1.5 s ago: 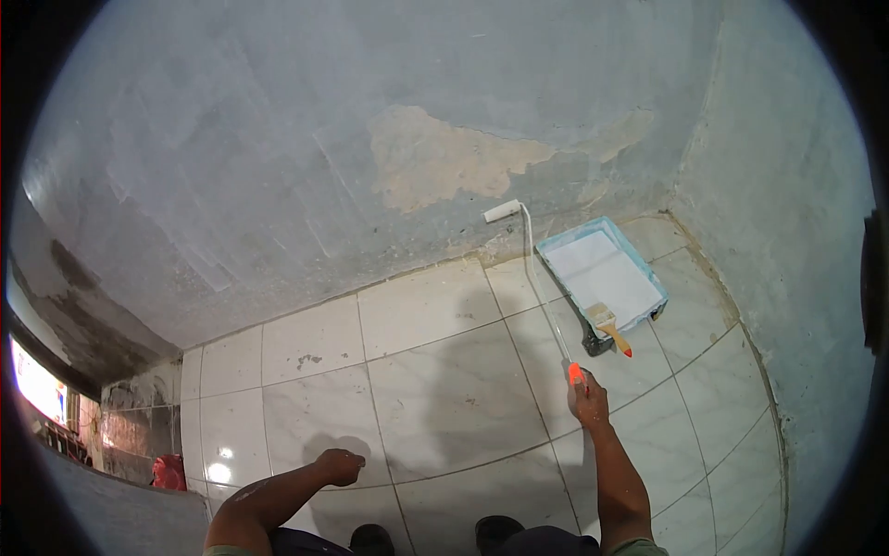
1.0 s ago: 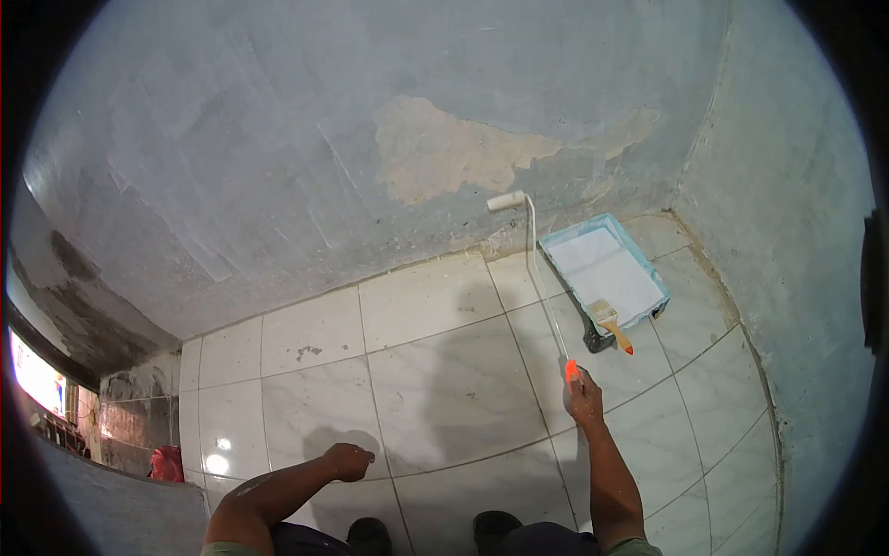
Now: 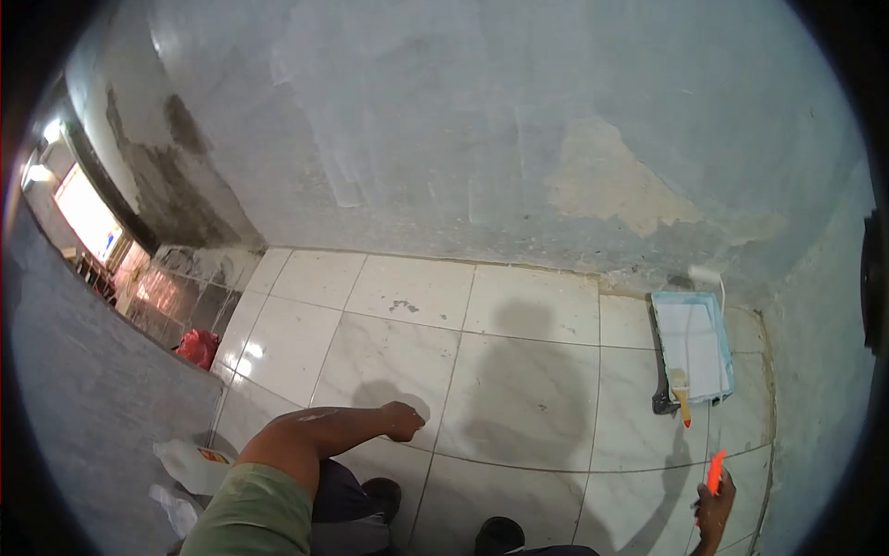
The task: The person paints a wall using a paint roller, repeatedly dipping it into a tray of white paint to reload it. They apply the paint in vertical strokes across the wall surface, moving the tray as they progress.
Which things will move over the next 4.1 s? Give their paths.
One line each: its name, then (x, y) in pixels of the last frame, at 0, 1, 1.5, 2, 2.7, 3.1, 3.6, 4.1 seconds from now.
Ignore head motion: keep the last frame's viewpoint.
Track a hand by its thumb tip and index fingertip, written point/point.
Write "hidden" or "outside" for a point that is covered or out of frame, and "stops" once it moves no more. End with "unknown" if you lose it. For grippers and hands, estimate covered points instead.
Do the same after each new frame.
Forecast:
long paint roller with orange handle: (722, 382) (711, 376) (706, 401) (726, 412) (705, 421) stops
right hand: (703, 491)/(719, 465) (731, 449)/(739, 428) (715, 492)/(722, 480) (690, 513)/(710, 499) (680, 512)/(701, 496) (680, 514)/(700, 497) (678, 512)/(699, 492) (686, 510)/(705, 490)

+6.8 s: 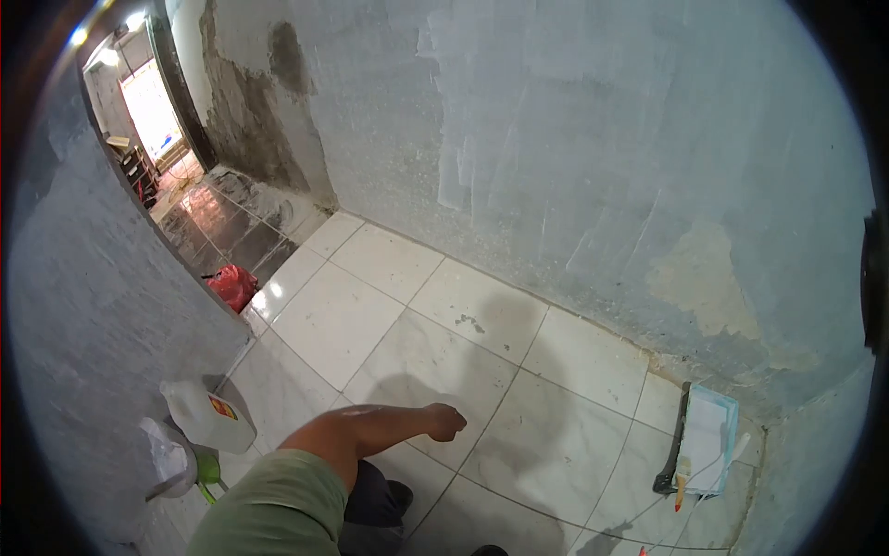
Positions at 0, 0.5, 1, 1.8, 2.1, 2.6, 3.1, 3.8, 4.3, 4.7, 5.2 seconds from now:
long paint roller with orange handle: (690, 507) (703, 480) (660, 39) (207, 90) (244, 106) (200, 69) (209, 102) (262, 189) (288, 239) (304, 251) (312, 241)

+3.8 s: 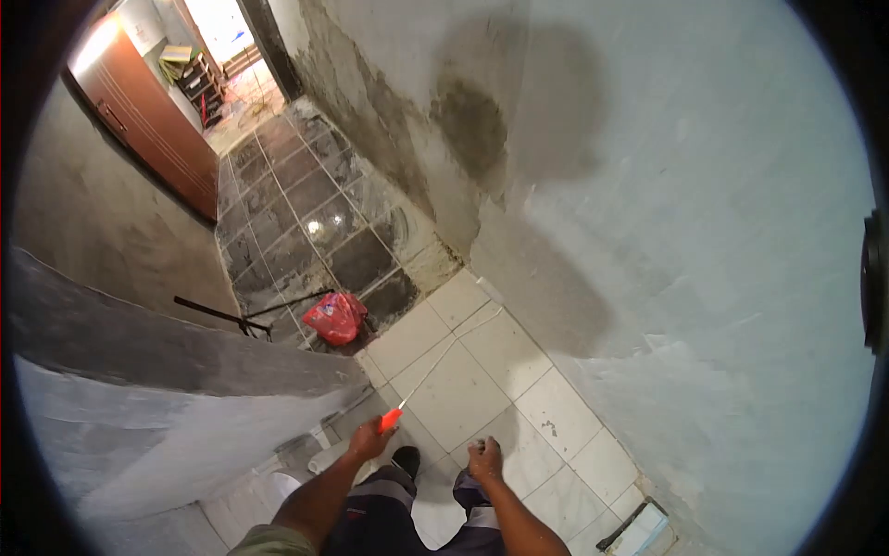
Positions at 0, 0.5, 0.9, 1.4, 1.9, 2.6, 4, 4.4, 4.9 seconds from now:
long paint roller with orange handle: (439, 360) (430, 338) (437, 333) (445, 324) (459, 305) (469, 306) (458, 285) (451, 264) (453, 248)
left hand: (397, 428)/(383, 425) (399, 384)/(391, 390) (398, 364)/(400, 370) (405, 352)/(406, 357) (411, 342)/(411, 345) (421, 347)/(423, 353) (413, 327)/(416, 334) (406, 311)/(408, 321) (404, 297)/(407, 306)
right hand: (468, 442)/(478, 439) (511, 410)/(517, 400) (536, 438)/(546, 431) (541, 450)/(545, 442) (543, 455)/(547, 446) (545, 459)/(553, 452) (547, 455)/(555, 449) (545, 448)/(554, 441) (545, 447)/(554, 440)

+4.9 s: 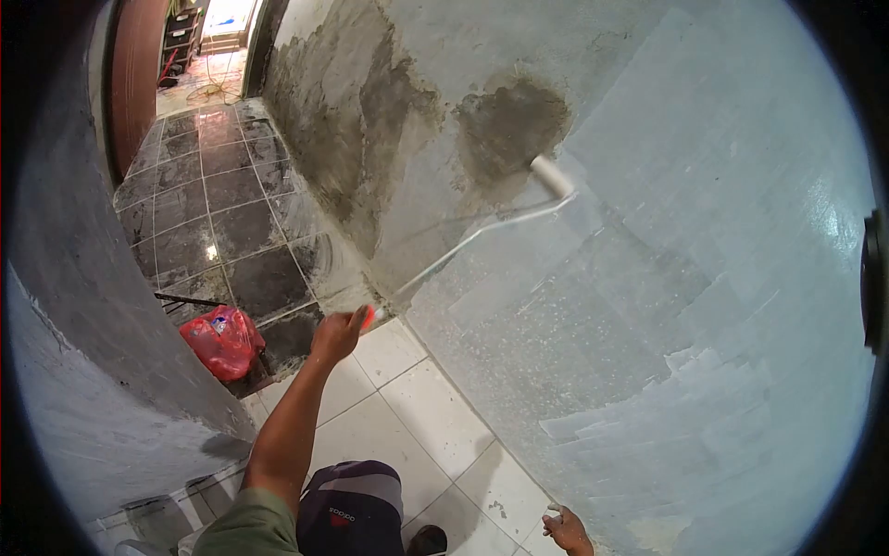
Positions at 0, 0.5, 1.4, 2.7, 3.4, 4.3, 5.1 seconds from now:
long paint roller with orange handle: (450, 254) (445, 248) (423, 278) (386, 325) (395, 307) (414, 287) (466, 273)
left hand: (365, 310)/(356, 328) (361, 304)/(351, 325) (343, 332)/(331, 353) (334, 347)/(322, 340) (342, 328)/(335, 316) (319, 349)/(315, 313) (380, 360)/(371, 334)
right hand: (544, 518)/(548, 509) (544, 516)/(550, 507) (542, 515)/(550, 504) (549, 510)/(555, 497) (552, 509)/(557, 496) (545, 500)/(551, 487) (548, 508)/(556, 495)

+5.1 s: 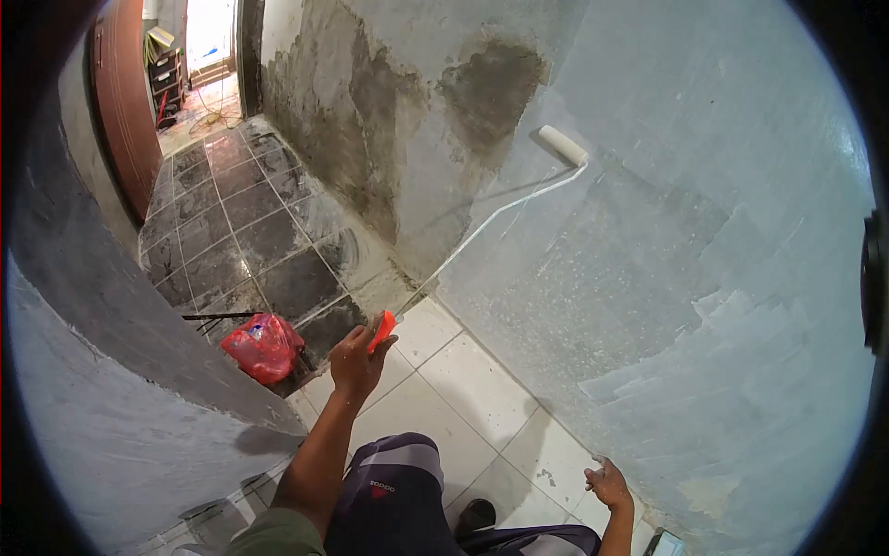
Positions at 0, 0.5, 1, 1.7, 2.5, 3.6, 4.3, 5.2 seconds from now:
long paint roller with orange handle: (465, 242) (425, 323) (428, 324) (502, 264) (524, 232) (594, 265) (522, 354) (549, 338)
left hand: (394, 339)/(382, 315) (365, 391)/(355, 370) (365, 398)/(356, 378) (418, 362)/(412, 336) (438, 335)/(430, 310) (498, 394)/(487, 375) (459, 423)/(459, 430) (484, 411)/(487, 419)
right hand: (586, 474)/(595, 460) (586, 478)/(594, 465) (587, 456)/(602, 436) (582, 468)/(597, 447) (582, 470)/(598, 451) (618, 484)/(635, 472) (496, 458)/(500, 448) (496, 476)/(502, 466)

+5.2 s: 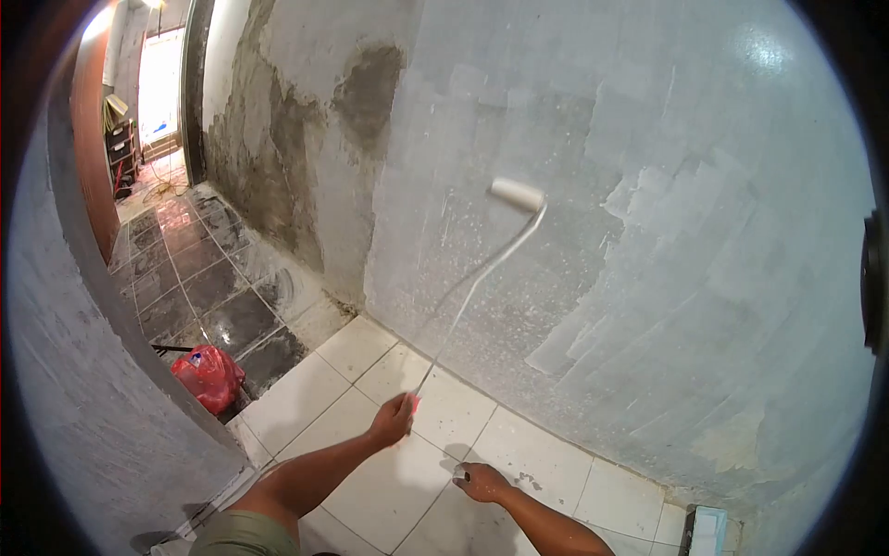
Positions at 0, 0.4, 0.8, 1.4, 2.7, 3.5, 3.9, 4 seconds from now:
long paint roller with orange handle: (465, 302) (501, 216) (485, 300) (491, 325) (573, 295) (574, 339) (571, 358) (601, 332)
left hand: (411, 395)/(419, 407) (450, 318)/(452, 329) (426, 398)/(430, 412) (429, 412)/(431, 424) (510, 402)/(505, 414) (510, 437)/(504, 443) (493, 457)/(488, 463) (528, 431)/(522, 439)
right hand: (453, 480)/(461, 469) (458, 487)/(467, 475) (456, 491)/(465, 478) (460, 504)/(466, 491) (466, 509)/(468, 500) (495, 487)/(501, 474) (473, 528)/(475, 516) (469, 521)/(470, 508)

